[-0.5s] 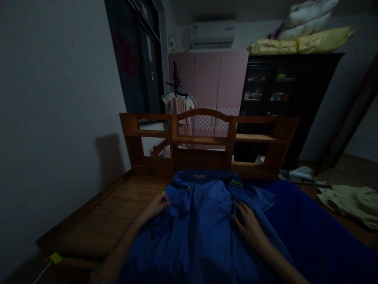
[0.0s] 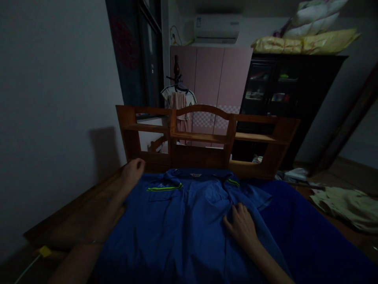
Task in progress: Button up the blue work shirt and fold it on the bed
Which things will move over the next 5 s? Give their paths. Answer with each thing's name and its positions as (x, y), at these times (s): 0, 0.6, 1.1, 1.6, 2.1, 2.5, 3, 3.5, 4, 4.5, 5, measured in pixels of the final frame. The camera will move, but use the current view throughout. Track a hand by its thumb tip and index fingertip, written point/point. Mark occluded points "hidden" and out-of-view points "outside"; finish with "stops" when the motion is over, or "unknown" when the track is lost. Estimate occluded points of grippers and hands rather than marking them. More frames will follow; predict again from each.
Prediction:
blue work shirt with neon stripes: (192, 225) (189, 224) (185, 221) (186, 217) (187, 209) (187, 212) (188, 216) (194, 214) (194, 216) stops
right hand: (227, 216)/(230, 208) (213, 229)/(210, 227) (224, 208)/(226, 193) (213, 191)/(213, 178) (195, 195)/(201, 172) (201, 191)/(197, 191) (200, 189)/(195, 187) (199, 185)/(196, 183) (199, 185)/(198, 184) stops

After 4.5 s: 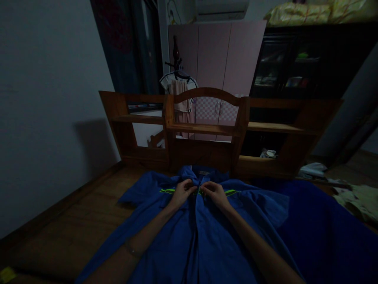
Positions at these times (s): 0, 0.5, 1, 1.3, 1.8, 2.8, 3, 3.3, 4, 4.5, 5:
blue work shirt with neon stripes: (196, 228) (196, 229) (197, 229) (197, 232) (198, 236) (198, 238) (198, 238) (198, 239) (198, 238) (198, 227) (203, 205)
left hand: (198, 187)/(195, 187) (198, 188)/(195, 188) (200, 188)/(197, 189) (198, 190)/(197, 190) (197, 193)/(197, 189) (200, 193)/(201, 183) (201, 193)/(202, 184) (200, 193)/(201, 186) (197, 185)/(197, 182) (158, 174)/(159, 172) unknown
right hand: (202, 187)/(201, 189) (201, 189)/(201, 189) (200, 192)/(200, 191) (199, 193)/(199, 191) (199, 193)/(199, 191) (203, 189)/(203, 192) (204, 188)/(204, 192) (204, 189)/(204, 193) (217, 180)/(216, 172) (249, 179)/(247, 177) (253, 154)/(249, 149)

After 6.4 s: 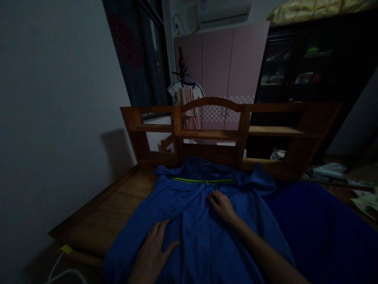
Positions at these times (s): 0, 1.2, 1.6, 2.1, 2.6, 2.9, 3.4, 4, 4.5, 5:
left hand: (170, 237)/(170, 226) (195, 262)/(189, 253) (184, 239)/(186, 238) (204, 223)/(204, 221) (204, 192)/(206, 185) (206, 192)/(206, 189) (207, 201)/(206, 198) (208, 196)/(207, 194) (209, 191)/(209, 189) (208, 191)/(209, 191)
right hand: (212, 198)/(209, 199) (219, 197)/(213, 198) (218, 200)/(212, 201) (216, 200)/(212, 203) (214, 195)/(213, 198) (215, 198)/(213, 199) (214, 197)/(215, 203) (212, 193)/(209, 193) (213, 190)/(211, 190) (212, 193)/(213, 192)

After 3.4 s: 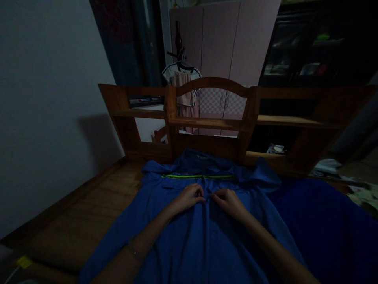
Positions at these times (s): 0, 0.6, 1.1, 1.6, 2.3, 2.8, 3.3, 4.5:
blue work shirt with neon stripes: (204, 219) (205, 222) (205, 222) (205, 222) (205, 224) stops
left hand: (205, 200)/(204, 196) (206, 194)/(206, 191) (207, 189)/(209, 187) (207, 189)/(208, 189) (207, 190)/(206, 191) (205, 192)/(203, 192) (203, 190)/(204, 192) (207, 191)/(205, 193)
right hand: (213, 195)/(214, 203) (211, 192)/(207, 191) (213, 188)/(211, 188) (212, 191)/(212, 190) (210, 195)/(210, 191) (209, 195)/(209, 192) (210, 196)/(206, 194) (211, 194)/(209, 192)

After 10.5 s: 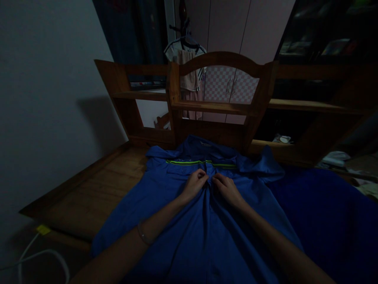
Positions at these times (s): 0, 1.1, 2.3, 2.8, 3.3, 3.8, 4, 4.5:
blue work shirt with neon stripes: (206, 211) (202, 204) (203, 199) (201, 198) (199, 207) (199, 199) (199, 195) (201, 199)
left hand: (208, 177)/(207, 178) (151, 170)/(147, 171) (210, 182)/(204, 160) (191, 187)/(191, 188) (194, 192)/(192, 193) (207, 173)/(205, 179) (206, 171)/(204, 177) (212, 181)/(210, 177)
right hand: (213, 179)/(212, 184) (284, 184)/(281, 183) (219, 183)/(224, 163) (212, 228)/(209, 225) (238, 248)/(233, 253) (221, 193)/(215, 194) (222, 195)/(217, 199) (223, 195)/(216, 191)

